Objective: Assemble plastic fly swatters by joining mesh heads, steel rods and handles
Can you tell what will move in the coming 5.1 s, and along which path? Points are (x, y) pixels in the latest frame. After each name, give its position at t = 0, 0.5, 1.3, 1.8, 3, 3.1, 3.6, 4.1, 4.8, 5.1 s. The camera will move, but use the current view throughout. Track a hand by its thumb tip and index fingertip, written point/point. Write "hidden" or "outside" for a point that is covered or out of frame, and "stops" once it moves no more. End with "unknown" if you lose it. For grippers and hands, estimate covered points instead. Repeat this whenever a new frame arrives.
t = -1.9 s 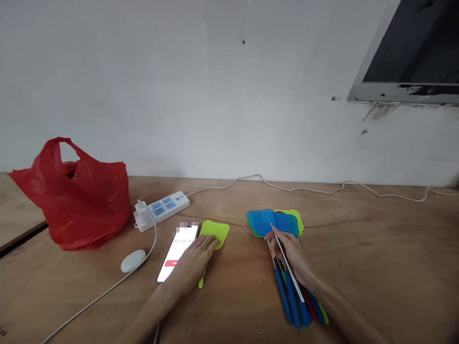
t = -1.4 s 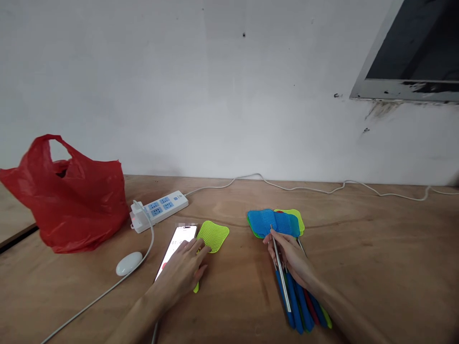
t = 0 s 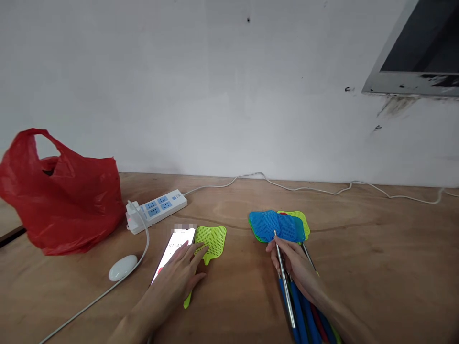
steel rod: (285, 280) (286, 280) (229, 264) stops
lime green handle: (188, 298) (188, 262) stops
blue mesh head: hidden hidden hidden hidden (296, 223) (298, 220) (315, 204) (310, 224) (302, 239) (324, 233)
steel rod: hidden hidden hidden hidden (302, 250) (304, 247) (301, 247) (274, 249) (252, 267) (259, 263)
blue handle: hidden hidden hidden hidden (314, 300) (318, 300) (286, 284) (244, 274) (229, 283) (228, 281)
left hand: (202, 273)/(209, 251) (198, 267)/(203, 248) (218, 273)/(224, 258) (218, 273)/(225, 263) (222, 283)/(239, 269) (222, 283)/(240, 268) (222, 282)/(239, 266) (231, 276)/(245, 270) (238, 280)/(241, 282) (235, 278)/(234, 286)
right hand: (274, 235)/(267, 252) (275, 235)/(268, 252) (267, 245)/(263, 247) (283, 253)/(285, 260) (300, 253)/(301, 246) (301, 248)/(305, 241) (301, 230)/(299, 237) (282, 236)/(280, 243) (266, 254)/(264, 254) (284, 248)/(282, 250)

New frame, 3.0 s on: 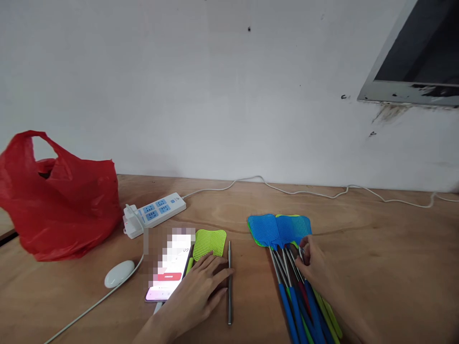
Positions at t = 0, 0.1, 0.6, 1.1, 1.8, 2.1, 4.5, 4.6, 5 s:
blue mesh head: (296, 227) (297, 224) (314, 209) (309, 229) (302, 244) (324, 238) (339, 218) (330, 219) (323, 222)
steel rod: (301, 254) (303, 251) (300, 252) (274, 254) (252, 272) (259, 268) (286, 253) (279, 256) (277, 265)
blue handle: (314, 306) (318, 306) (286, 290) (244, 280) (230, 289) (229, 286) hidden (209, 275) (198, 269)
left hand: (221, 289)/(239, 274) (222, 289)/(240, 273) (221, 288)/(239, 271) (231, 281)/(245, 276) (238, 286)/(240, 288) (235, 284)/(234, 292) unknown
right hand: (299, 257)/(300, 251) (300, 253)/(305, 246) (301, 235)/(298, 242) (282, 241)/(280, 248) (267, 259)/(264, 259) (285, 253)/(282, 255) (305, 233)/(299, 239) (296, 236)/(292, 243) (291, 241)/(286, 249)

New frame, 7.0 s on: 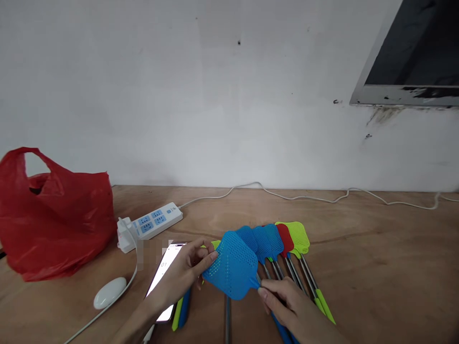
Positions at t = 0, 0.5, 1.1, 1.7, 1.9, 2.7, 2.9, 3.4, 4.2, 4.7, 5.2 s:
blue mesh head: (232, 265) (211, 251) (213, 260) (213, 255) stops
steel rod: (270, 298) (263, 286) (289, 289) (265, 271) (278, 257) (280, 263) (281, 262) (277, 264) (259, 286) (252, 290) (253, 286)
bunch of colorful fly swatters: (281, 271) (281, 271) (281, 271) (283, 269) (295, 270) (299, 272) (298, 282) stops
left hand: (219, 251)/(213, 260) (201, 229)/(200, 239) (211, 254)/(214, 246) (218, 278)/(222, 263) (220, 279)/(225, 264) (219, 280)/(226, 262) (220, 281)/(225, 262) (225, 279)/(234, 274) (215, 302)/(214, 326) (230, 310)/(226, 333) (236, 307)/(239, 320)
right hand: (257, 288)/(272, 319) (262, 284)/(269, 308) (267, 251)/(266, 273) (264, 277)/(262, 274) (279, 264)/(275, 264) (277, 266)/(276, 268) (272, 258)/(274, 270) (293, 241)/(288, 254) (302, 258)/(299, 262) (285, 266)/(275, 268) (274, 258)/(267, 267)

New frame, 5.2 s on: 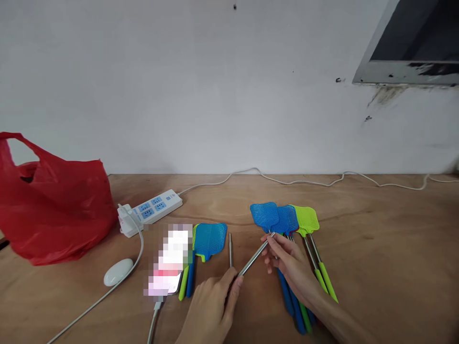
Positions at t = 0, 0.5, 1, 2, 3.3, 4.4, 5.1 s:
steel rod: (251, 261) (236, 274) stops
blue mesh head: hidden hidden hidden (281, 207) (318, 264) (326, 262) (328, 268)
steel rod: hidden hidden hidden (287, 252) (255, 270) (258, 266) (251, 265)
blue handle: hidden hidden hidden (297, 305) (210, 276) (203, 274) (194, 268)
left hand: (236, 279)/(238, 289) (227, 278)/(231, 283) (233, 279)/(229, 295) (228, 280)/(226, 297) (210, 281)/(215, 272) (208, 275)/(210, 267) (195, 269)/(190, 258)
right hand: (271, 235)/(264, 244) (249, 237)/(248, 235) (273, 236)/(273, 245) (283, 242)/(288, 248) (275, 268)/(275, 264) (292, 261)/(292, 265) (300, 259)/(294, 256)

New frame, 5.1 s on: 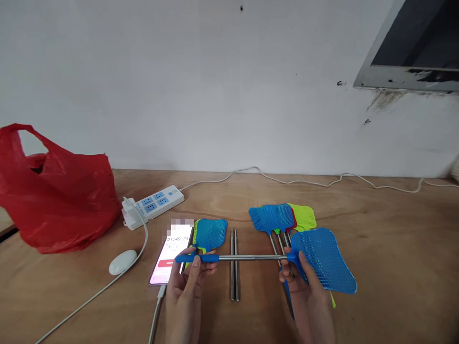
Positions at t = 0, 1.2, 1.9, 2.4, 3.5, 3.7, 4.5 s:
blue mesh head: (323, 260) (319, 246) (285, 223) (300, 230) (265, 209) (261, 206) (241, 217)
steel rod: (251, 257) (262, 257) (258, 258) (258, 266) (272, 274) (273, 272) (284, 271)
blue handle: (197, 258) (221, 269) (241, 273) (243, 278) (204, 243) (200, 252) (199, 279)
left hand: (199, 258)/(192, 250) (219, 266)/(220, 266) (235, 278)/(240, 286) (231, 286)/(231, 298) (204, 246)/(200, 242) (201, 251)/(198, 243) (200, 246)/(205, 235)
right hand: (297, 252)/(291, 250) (294, 244)/(280, 246) (270, 234)/(268, 248) (275, 230)/(287, 249) (260, 224)/(260, 239) (261, 223)/(257, 234) (255, 236)/(252, 246)

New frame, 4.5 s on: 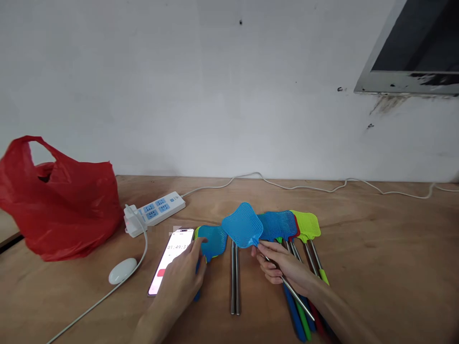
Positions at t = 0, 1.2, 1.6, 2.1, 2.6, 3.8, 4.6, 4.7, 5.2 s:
blue mesh head: (242, 226) (206, 236) (215, 239) (215, 230) (220, 237) stops
steel rod: (287, 285) (256, 259) (259, 244) (287, 268) (286, 266) (249, 282) stops
blue handle: (197, 291) (198, 278) (198, 278) (198, 278) (198, 278) hidden hidden hidden hidden
blue fly swatter: hidden (275, 252) (275, 252) (275, 252) (275, 252) (275, 252) (287, 284) (287, 283) (289, 274)
left hand: (201, 255)/(206, 243) (202, 221)/(200, 235) (215, 217)/(209, 225) (226, 254)/(227, 239) (224, 255)/(229, 255) (233, 282)/(245, 266) (234, 279)/(245, 268) (232, 278)/(243, 268) (227, 261)/(233, 264)
right hand: (257, 245)/(254, 256) (255, 266)/(260, 280) (253, 244)/(260, 262) (264, 232)/(267, 248) (280, 224)/(276, 238) (260, 264)/(262, 270) (272, 248)/(280, 258) (274, 254)/(282, 261) (277, 236)/(283, 248)

